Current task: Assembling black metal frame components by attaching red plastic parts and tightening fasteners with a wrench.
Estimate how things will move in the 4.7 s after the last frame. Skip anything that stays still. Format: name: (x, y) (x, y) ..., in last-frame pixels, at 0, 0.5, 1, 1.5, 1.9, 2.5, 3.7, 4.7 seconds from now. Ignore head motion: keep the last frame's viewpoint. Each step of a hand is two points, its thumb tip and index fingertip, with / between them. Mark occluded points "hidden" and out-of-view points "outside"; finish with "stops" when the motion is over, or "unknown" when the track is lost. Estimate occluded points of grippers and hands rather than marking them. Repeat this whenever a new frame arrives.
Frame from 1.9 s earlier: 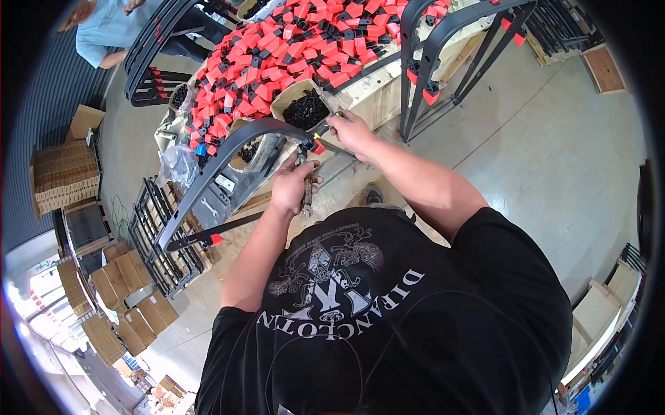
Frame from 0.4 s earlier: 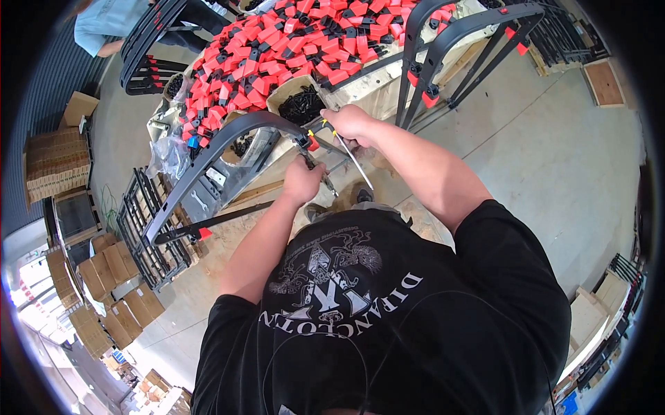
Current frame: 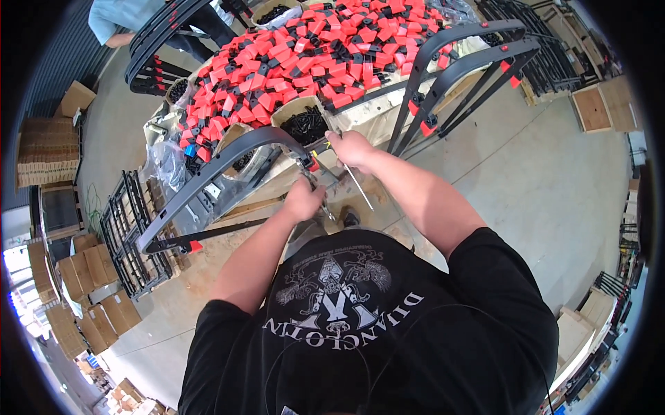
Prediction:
black curved metal frame: (208, 173) (212, 173) (216, 168) (218, 165) (219, 163) (214, 166) (216, 166) (204, 171)
silver socket wrench: (316, 193) (326, 193) (326, 192) (327, 192) (326, 192) (324, 191) (305, 195) (253, 223)
yellow and black T-handle wrench: (347, 169) (354, 161) (356, 161) (357, 161) (358, 162) (352, 160) (351, 161) (350, 151)
left hand: (321, 183)/(318, 183) (325, 184)/(323, 187) (326, 183)/(324, 186) (325, 179)/(325, 188) (326, 175)/(326, 182) (325, 178)/(319, 186) (310, 183)/(306, 184) (262, 216)/(262, 217)
right hand: (330, 137)/(339, 149) (320, 144)/(344, 140) (320, 148)/(344, 143) (319, 145)/(345, 141) (322, 145)/(346, 140) (319, 145)/(344, 138) (336, 162)/(347, 135) (320, 152)/(333, 135)

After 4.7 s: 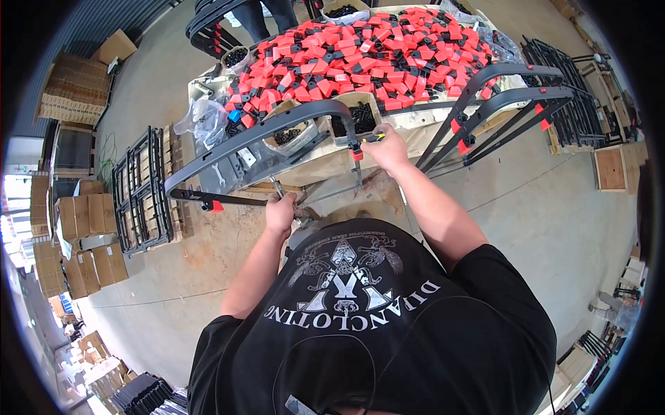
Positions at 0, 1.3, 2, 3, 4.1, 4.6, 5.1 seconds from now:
black curved metal frame: (249, 137) (264, 142) (285, 136) (280, 151) (295, 169) (255, 158) (246, 159)
silver socket wrench: (283, 199) (266, 179) hidden hidden (260, 149) stops
yellow and black T-handle wrench: (387, 154) (270, 175) (263, 154) stops
left hand: (293, 194)/(293, 196) (242, 225)/(239, 213) (229, 203)/(223, 202) (226, 200)/(222, 202) (222, 203)/(218, 203) (231, 211)/(230, 215) (216, 203)/(213, 212)
right hand: (364, 146)/(377, 134) (253, 155)/(257, 139) (349, 181)/(366, 173) (363, 147)/(359, 156) (354, 155)/(377, 145) (248, 124)/(266, 109) (250, 123)/(268, 112)

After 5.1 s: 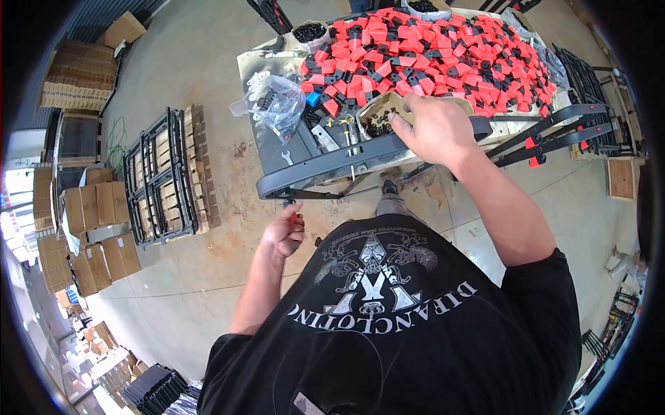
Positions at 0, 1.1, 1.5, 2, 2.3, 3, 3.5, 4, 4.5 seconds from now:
black curved metal frame: (364, 156) (368, 145) (367, 137) (367, 134) (368, 150) (381, 146) (386, 143) (371, 153) (370, 149)
small red plastic insert: hidden hidden hidden hidden hidden hidden hidden (312, 127) (338, 148)
left hand: (298, 202)/(294, 212) (309, 195)/(303, 188) (310, 195)/(302, 188) (308, 196)/(300, 187) (309, 201)/(300, 193) (263, 105)/(264, 100) (274, 110)/(267, 106) (309, 136)/(302, 120) (344, 163)/(348, 142)
right hand: (397, 119)/(412, 110) (400, 116)/(417, 112) (395, 124)/(418, 110) (396, 118)/(419, 107) (400, 129)/(417, 117) (406, 129)/(416, 122) (405, 125)/(420, 122) (405, 111)/(420, 110) (408, 107)/(420, 106)

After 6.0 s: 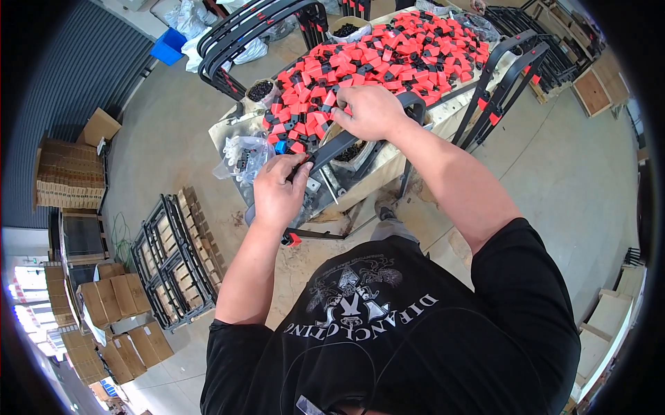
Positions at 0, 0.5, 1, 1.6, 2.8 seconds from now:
left hand: (309, 167)/(302, 160) (308, 167)/(299, 165) (296, 166)/(296, 163) (340, 135)/(329, 121) (300, 148)/(307, 156)

